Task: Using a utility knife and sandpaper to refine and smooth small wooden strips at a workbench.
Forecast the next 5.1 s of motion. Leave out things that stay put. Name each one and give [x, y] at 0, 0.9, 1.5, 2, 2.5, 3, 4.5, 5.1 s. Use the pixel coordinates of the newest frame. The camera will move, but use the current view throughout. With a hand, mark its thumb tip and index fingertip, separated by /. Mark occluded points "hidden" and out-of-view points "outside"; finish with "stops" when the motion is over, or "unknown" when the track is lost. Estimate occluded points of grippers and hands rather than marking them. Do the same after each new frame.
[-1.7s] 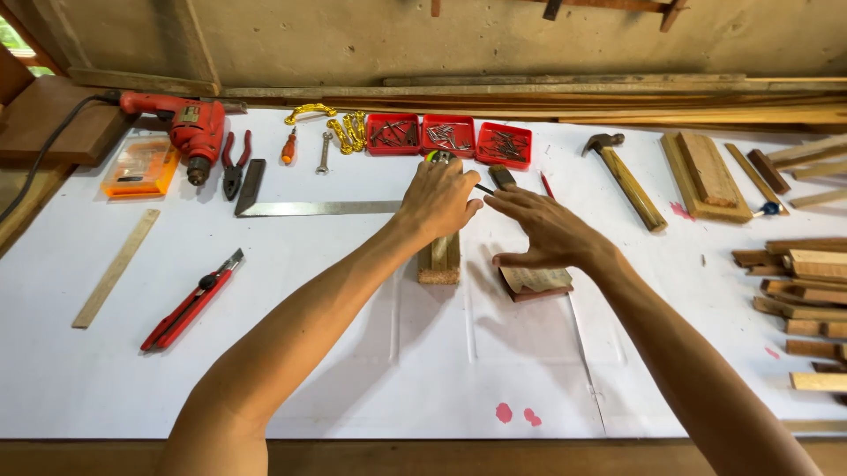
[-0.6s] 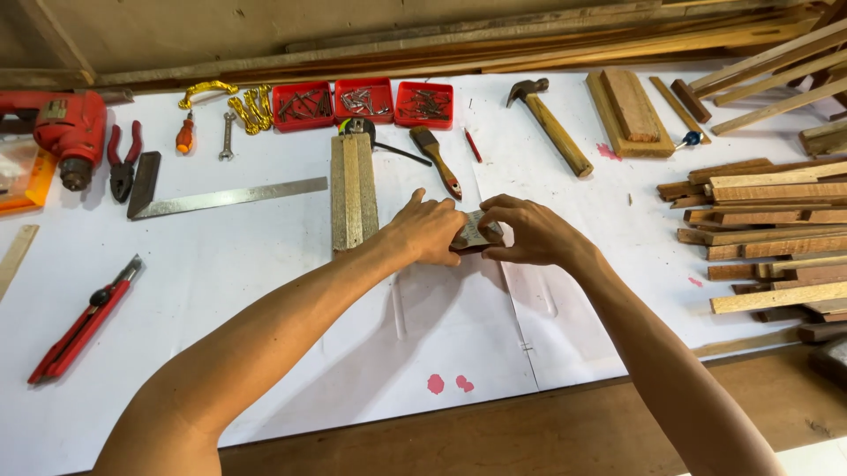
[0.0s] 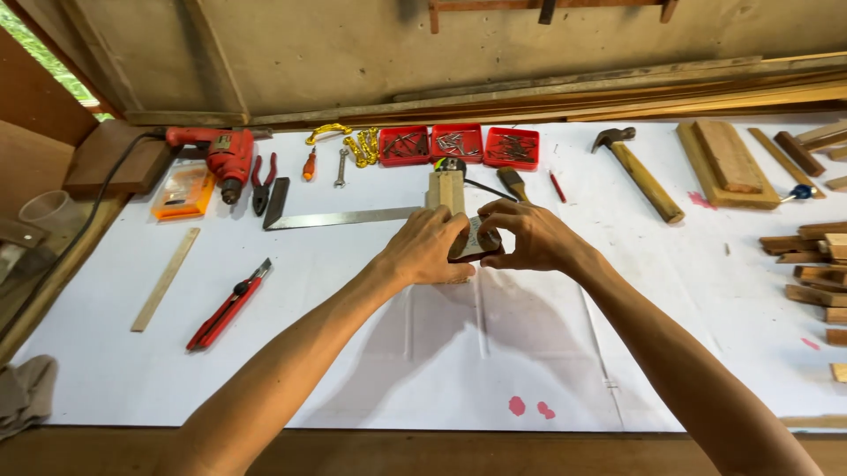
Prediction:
folded sandpaper: [474, 243] [427, 205] [423, 194] [421, 203] [425, 169] [420, 240] [423, 227] [430, 162]
left hand: [467, 275]/[460, 234] [431, 229]/[438, 213] [431, 214]/[435, 198] [426, 224]/[429, 207] [429, 188]/[433, 172] [420, 263]/[428, 245] [426, 249]/[429, 233] [435, 179]/[435, 167]
right hand: [490, 264]/[489, 239] [441, 252]/[445, 211] [436, 251]/[453, 187] [434, 247]/[450, 184] [433, 243]/[454, 178] [446, 268]/[440, 202] [438, 263]/[454, 189] [431, 247]/[454, 171]

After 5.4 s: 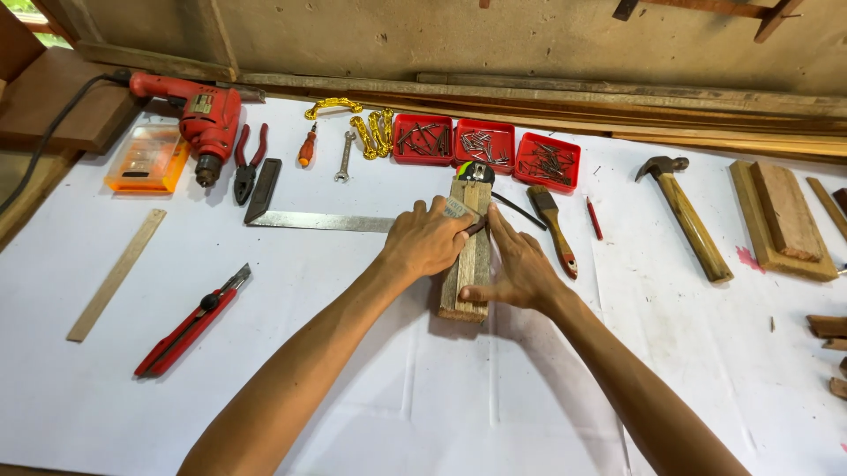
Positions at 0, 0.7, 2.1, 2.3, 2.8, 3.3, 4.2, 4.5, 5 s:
folded sandpaper: [462, 214] [460, 253] [461, 250] [464, 211] [471, 197] [454, 249] [317, 302] [311, 305] [302, 310]
left hand: [461, 234]/[470, 218] [456, 278]/[465, 256] [457, 275]/[464, 253] [466, 228]/[468, 210] [477, 217]/[476, 197] [457, 277]/[458, 246] [315, 349]/[295, 334] [335, 336]/[322, 319] [431, 280]/[422, 256]
right hand: [463, 300]/[497, 206] [467, 308]/[481, 219] [469, 314]/[489, 220] [468, 309]/[494, 212] [471, 305]/[498, 210] [467, 285]/[490, 221] [331, 345]/[313, 325] [363, 325]/[348, 296] [481, 255]/[473, 242]

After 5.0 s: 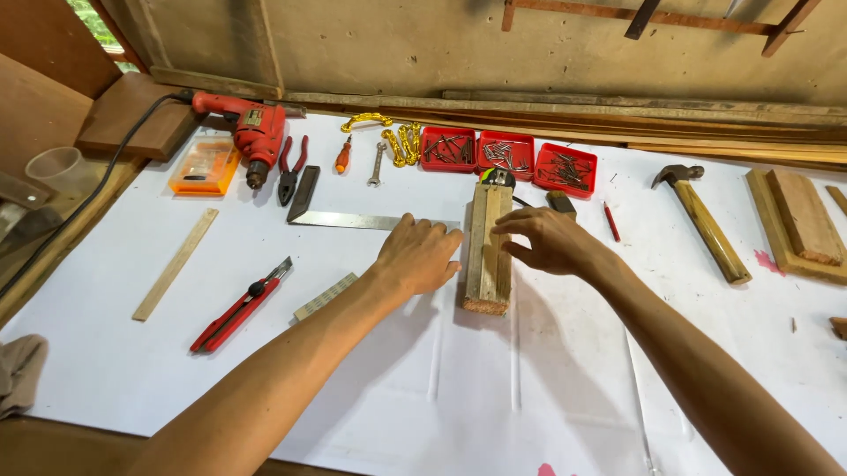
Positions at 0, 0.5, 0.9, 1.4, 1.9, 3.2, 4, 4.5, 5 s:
thin pale wooden strip: [491, 245] [491, 215] [468, 232] [484, 193] [352, 225] [179, 231] [189, 229] [200, 241] [200, 241]
left hand: [457, 267]/[448, 245] [498, 254]/[475, 228] [470, 248]/[459, 222] [458, 226]/[462, 220] [325, 265]/[325, 248] [154, 253]/[135, 239] [145, 255]/[144, 256] [128, 263]/[128, 264] [330, 260]/[325, 254]
right hand: [503, 246]/[495, 234] [504, 253]/[500, 238] [504, 254]/[501, 240] [510, 242]/[505, 195] [392, 286]/[360, 243] [168, 253]/[149, 222] [159, 269]/[162, 224] [219, 248]/[221, 243] [389, 273]/[385, 241]

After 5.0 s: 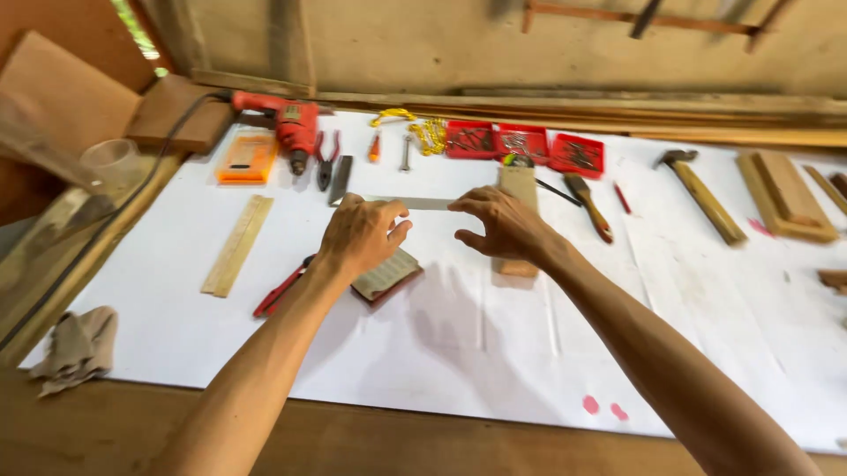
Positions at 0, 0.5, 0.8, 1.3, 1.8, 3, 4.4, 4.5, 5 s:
dark brown wooden strip: hidden hidden hidden hidden hidden outside [524, 221] [521, 223] [519, 234]
left hand: [408, 224]/[401, 220] [626, 250]/[616, 244] [777, 293]/[776, 273] outside outside outside [510, 210]/[506, 201] [505, 210]/[502, 201] [495, 210]/[498, 204]
right hand: [458, 235]/[452, 209] [662, 284]/[659, 255] [814, 342]/[814, 306] outside outside outside [569, 217]/[569, 204] [563, 217]/[563, 204] [554, 218]/[554, 208]

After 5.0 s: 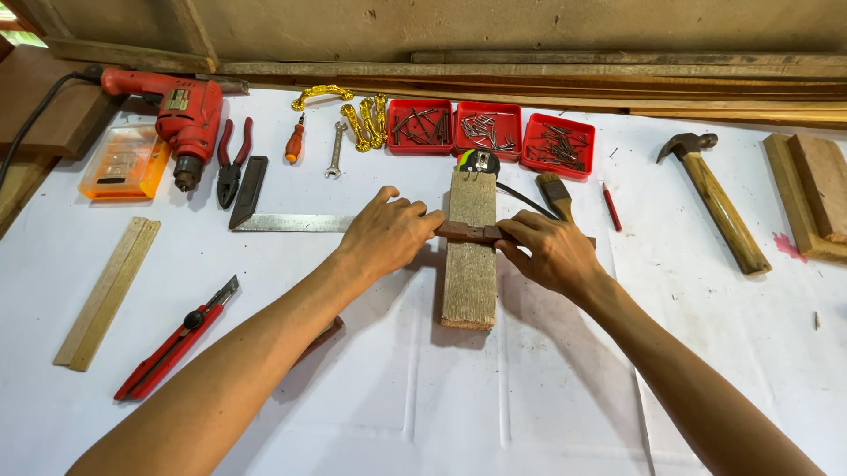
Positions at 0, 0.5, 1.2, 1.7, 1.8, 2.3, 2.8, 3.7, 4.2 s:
dark brown wooden strip: [479, 234] [456, 224] [457, 225] [440, 188] stops
left hand: [426, 232]/[430, 223] [401, 226]/[407, 220] [403, 253]/[418, 207] [600, 295]/[615, 248] [683, 326]/[697, 284] outside outside outside outside
right hand: [500, 243]/[501, 229] [478, 240]/[475, 221] [481, 247]/[481, 207] [729, 334]/[744, 284] [843, 396]/outside outside outside outside outside

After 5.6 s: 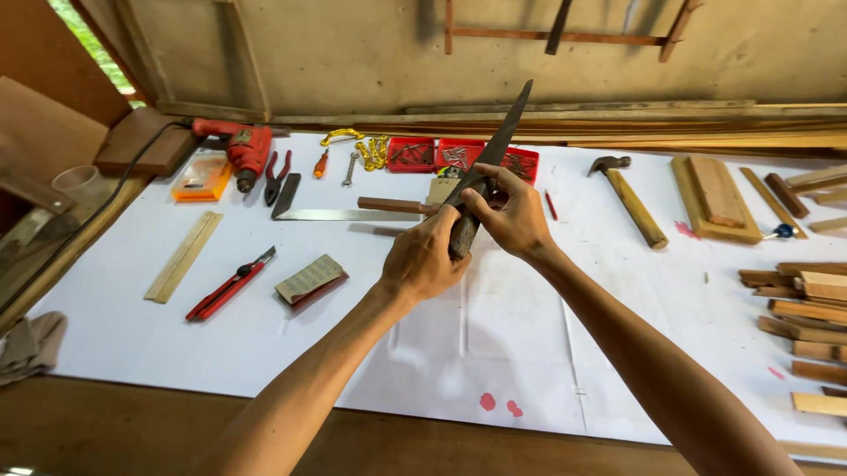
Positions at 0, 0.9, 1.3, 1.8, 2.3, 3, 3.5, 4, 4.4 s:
hand saw: [486, 172] [397, 202] [395, 213] [399, 233] [401, 224] [397, 222] [401, 209] [400, 190] [399, 208]
left hand: [468, 252]/[454, 224] [381, 222]/[357, 196] [373, 237]/[363, 209] [380, 248]/[369, 217] [383, 243]/[372, 211] [376, 250]/[368, 219] [385, 232]/[375, 205] [385, 210]/[372, 183] [382, 230]/[370, 202]
right hand: [467, 194]/[478, 165] [412, 214]/[414, 206] [409, 211]/[414, 206] [415, 206]/[420, 202] [415, 203]/[420, 200] [414, 208]/[417, 202] [408, 207]/[413, 203] [407, 210]/[409, 204] [413, 206]/[414, 201]

